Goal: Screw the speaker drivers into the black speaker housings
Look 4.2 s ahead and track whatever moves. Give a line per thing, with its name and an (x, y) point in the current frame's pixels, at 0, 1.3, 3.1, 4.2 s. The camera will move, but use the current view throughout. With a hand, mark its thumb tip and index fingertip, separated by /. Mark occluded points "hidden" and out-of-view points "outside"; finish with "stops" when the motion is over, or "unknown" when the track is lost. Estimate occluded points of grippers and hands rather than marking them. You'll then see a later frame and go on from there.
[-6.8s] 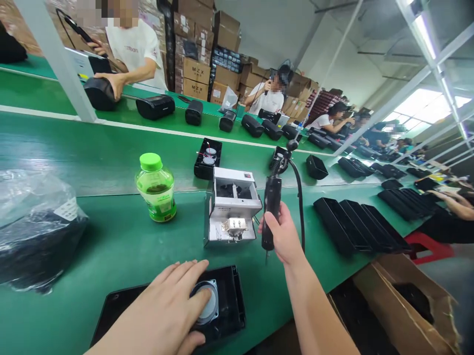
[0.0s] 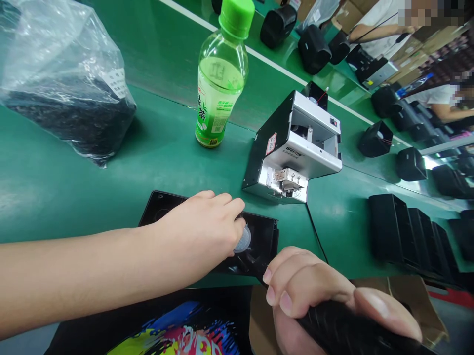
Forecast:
black electric screwdriver: (344, 330) (342, 331) hidden (317, 182)
left hand: (225, 246)/(229, 231) (224, 244)/(229, 232) (220, 264)/(233, 252) (233, 279)/(235, 251)
right hand: (355, 299)/(293, 324) (317, 317)/(311, 283) unknown

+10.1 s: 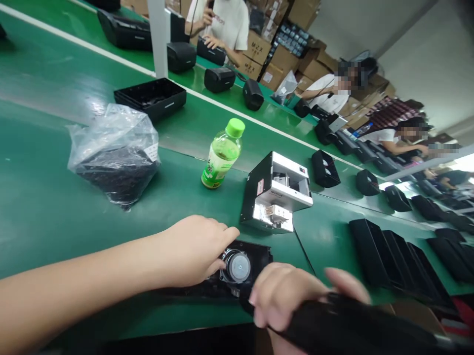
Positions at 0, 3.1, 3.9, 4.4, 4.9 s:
black electric screwdriver: (341, 325) (309, 235) (431, 220) (367, 255) (304, 291)
left hand: (217, 263)/(224, 247) (192, 271)/(203, 259) (188, 262)/(204, 251) (193, 265)/(207, 251) (193, 271)/(203, 255)
right hand: (341, 333)/(344, 285) (303, 276)/(252, 214) outside/(366, 193) unknown

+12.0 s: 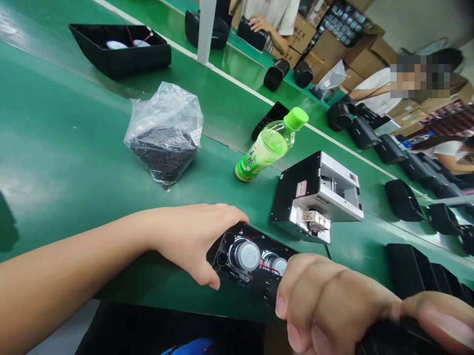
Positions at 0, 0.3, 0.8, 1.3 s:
black electric screwdriver: (374, 337) (338, 316) (299, 317) (266, 338)
left hand: (210, 287)/(245, 230) (211, 289)/(245, 231) (210, 290)/(244, 237) (208, 291)/(245, 241)
right hand: (327, 319)/(402, 335) (356, 309)/(332, 328) (308, 292)/(281, 334) (278, 338)/(261, 339)

